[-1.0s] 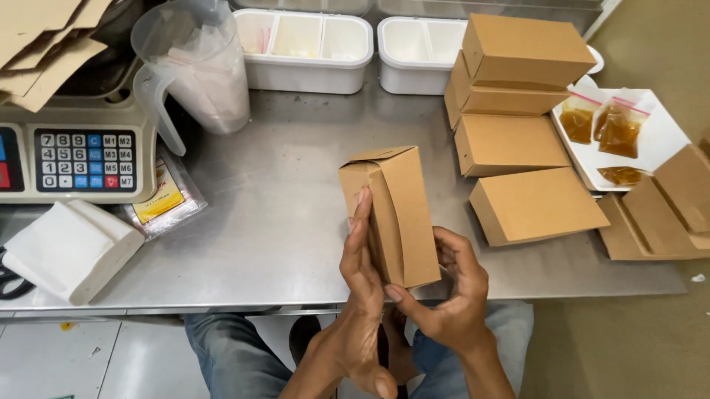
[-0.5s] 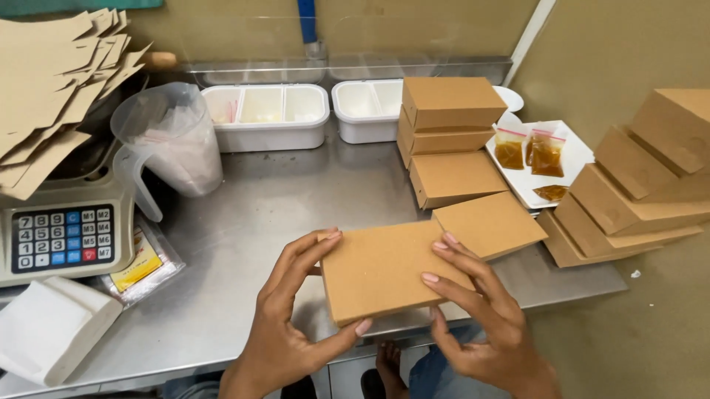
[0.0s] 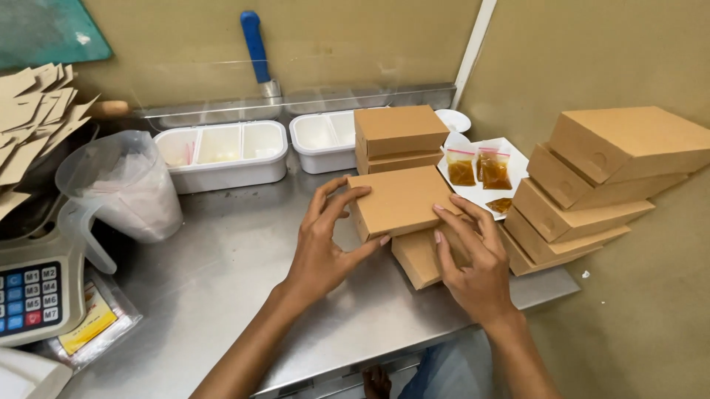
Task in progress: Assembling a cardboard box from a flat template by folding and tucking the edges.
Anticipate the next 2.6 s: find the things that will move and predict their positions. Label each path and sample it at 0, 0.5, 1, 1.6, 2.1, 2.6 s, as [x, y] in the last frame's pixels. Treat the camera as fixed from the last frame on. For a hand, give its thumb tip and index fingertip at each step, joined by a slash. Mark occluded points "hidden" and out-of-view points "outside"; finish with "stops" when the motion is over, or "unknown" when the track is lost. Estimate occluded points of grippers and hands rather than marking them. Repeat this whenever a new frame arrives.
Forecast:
folded brown cardboard box: [405, 201] [413, 189] [414, 185] [410, 184] [407, 190] [411, 185]
left hand: [384, 242]/[367, 189] [394, 226]/[387, 183] [385, 218]/[377, 193] [380, 220]/[381, 188] [384, 233]/[377, 194] [383, 236]/[361, 196]
right hand: [441, 232]/[436, 206] [446, 232]/[441, 199] [442, 228]/[445, 194] [438, 231]/[441, 189] [436, 237]/[442, 193] [426, 217]/[428, 176]

